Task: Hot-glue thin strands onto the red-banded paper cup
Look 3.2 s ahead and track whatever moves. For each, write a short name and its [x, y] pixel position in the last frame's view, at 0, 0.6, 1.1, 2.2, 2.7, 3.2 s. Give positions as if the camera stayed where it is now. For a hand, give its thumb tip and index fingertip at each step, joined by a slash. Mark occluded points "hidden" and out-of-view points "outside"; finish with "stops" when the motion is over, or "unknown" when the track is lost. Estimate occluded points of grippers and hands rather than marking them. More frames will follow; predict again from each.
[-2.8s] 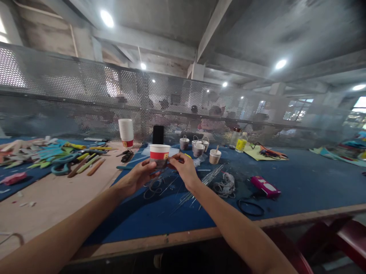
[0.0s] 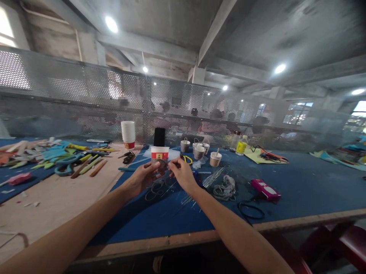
blue hot glue gun: [197, 178] [194, 178] [192, 178] [185, 164] [181, 168] [179, 170]
left hand: [162, 164]/[165, 162] [157, 162]/[159, 158] [158, 163]/[154, 163] [160, 165]/[159, 161] stops
right hand: [168, 163]/[169, 166] [181, 164]/[178, 162] [189, 177]/[198, 181] [178, 169]/[178, 167] [178, 173]/[180, 172] [178, 176]/[176, 170]

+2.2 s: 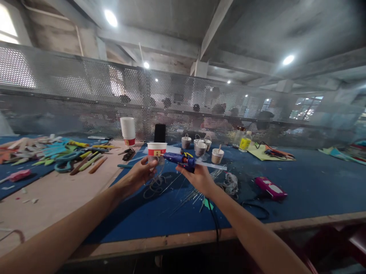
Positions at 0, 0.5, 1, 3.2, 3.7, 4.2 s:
blue hot glue gun: [184, 161] [180, 165] stops
right hand: [177, 167]/[177, 165] [177, 170]/[179, 169] [177, 173]/[175, 167] [180, 168]/[182, 172] stops

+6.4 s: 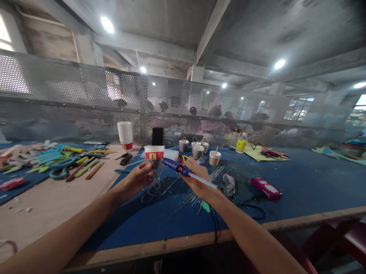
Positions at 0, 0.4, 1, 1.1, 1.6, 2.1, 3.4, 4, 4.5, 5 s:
red-banded paper cup: [154, 156] [155, 157] [155, 157] [154, 156] [151, 154] [152, 154] [158, 159] [159, 160] [161, 161] [162, 162]
blue hot glue gun: [178, 167] [177, 170] [184, 156] [189, 154] [191, 163] [192, 171] [185, 174] stops
thin gray strand: [157, 167] [157, 168] [158, 167] [157, 166] [155, 165] [156, 165] [167, 165] [168, 166] stops
left hand: [153, 165]/[155, 163] [155, 166]/[153, 165] [157, 165]/[156, 163] [156, 164]/[156, 161] [153, 161]/[153, 162] [153, 162]/[153, 162] [159, 167]/[160, 163] [160, 168]/[162, 163] [159, 169]/[164, 165] [160, 170]/[165, 166]
right hand: [180, 170]/[182, 172] [178, 173]/[180, 173] [178, 164]/[180, 170] [183, 160]/[187, 168] [185, 169]/[188, 170] [189, 170]/[196, 176] [170, 162]/[171, 166] [172, 162]/[174, 167] stops

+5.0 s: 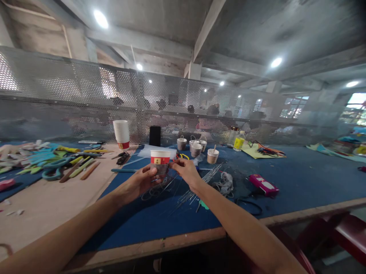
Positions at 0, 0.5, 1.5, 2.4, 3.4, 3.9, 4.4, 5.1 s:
red-banded paper cup: [160, 161] [162, 161] [160, 163] [159, 163] [155, 161] [155, 161] [153, 160] [156, 162]
blue hot glue gun: [183, 173] [183, 173] [183, 173] [183, 173] [183, 173] [191, 172] [193, 149] [183, 162]
thin gray strand: [169, 166] [169, 165] [167, 168] [166, 168] [160, 169] [160, 170] [158, 168] [161, 170]
right hand: [169, 163]/[173, 168] [171, 162]/[175, 167] [167, 164]/[172, 169] [168, 166]/[170, 169] [185, 164]/[188, 166] [191, 174]/[199, 177] [191, 154]/[193, 156] [177, 169]/[179, 169]

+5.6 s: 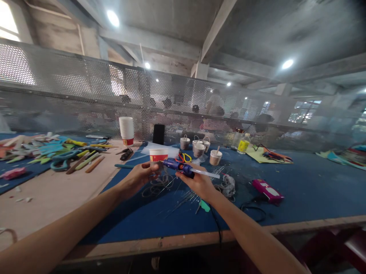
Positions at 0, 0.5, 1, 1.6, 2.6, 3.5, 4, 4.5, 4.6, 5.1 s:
right hand: [177, 173]/[178, 173] [176, 176]/[179, 176] [176, 176]/[182, 176] [177, 175]/[182, 175] [178, 174]/[183, 175] [181, 173]/[185, 175] [183, 172]/[186, 174] stops

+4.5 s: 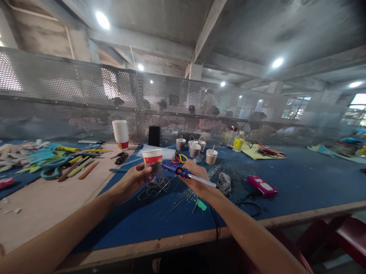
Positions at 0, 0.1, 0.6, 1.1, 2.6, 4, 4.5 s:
blue hot glue gun: [178, 170] [178, 170] [179, 169] [179, 171] [180, 168] [189, 171] [181, 172]
right hand: [177, 173]/[181, 174] [177, 173]/[181, 175] [178, 172]/[184, 174] [178, 173]/[183, 176] [179, 172]/[184, 175] [182, 171]/[190, 177] [173, 169]/[176, 168]

